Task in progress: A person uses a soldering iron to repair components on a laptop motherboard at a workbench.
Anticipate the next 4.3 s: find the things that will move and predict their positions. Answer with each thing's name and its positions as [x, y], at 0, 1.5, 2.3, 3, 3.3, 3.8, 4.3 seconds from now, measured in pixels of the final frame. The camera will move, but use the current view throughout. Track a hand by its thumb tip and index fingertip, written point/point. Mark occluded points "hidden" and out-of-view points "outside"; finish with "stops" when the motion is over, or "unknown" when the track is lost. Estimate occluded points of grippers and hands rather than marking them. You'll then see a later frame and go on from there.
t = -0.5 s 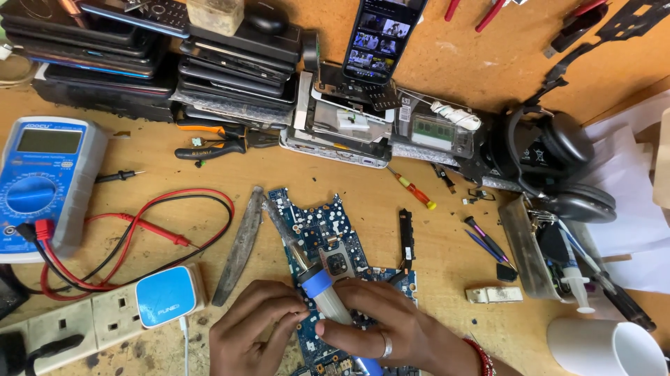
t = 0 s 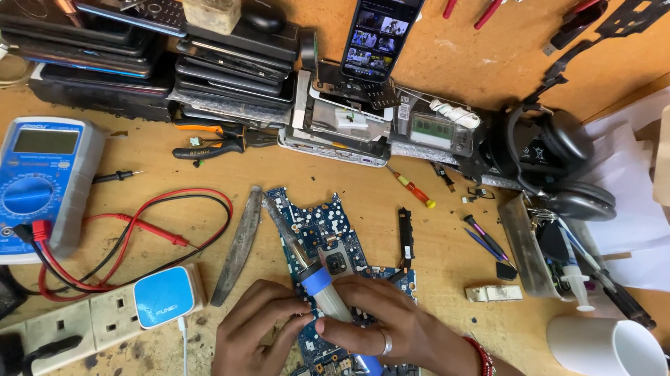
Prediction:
soldering iron with blue and grey handle: [315, 281] [305, 291] [304, 293] [315, 283] [313, 282] [309, 287] [304, 293]
right hand: [324, 332]/[314, 323] [314, 329]/[310, 338] [311, 330]/[315, 342] [317, 321]/[320, 324] [318, 321]/[316, 324] [316, 326]/[312, 333] [308, 331]/[316, 330]

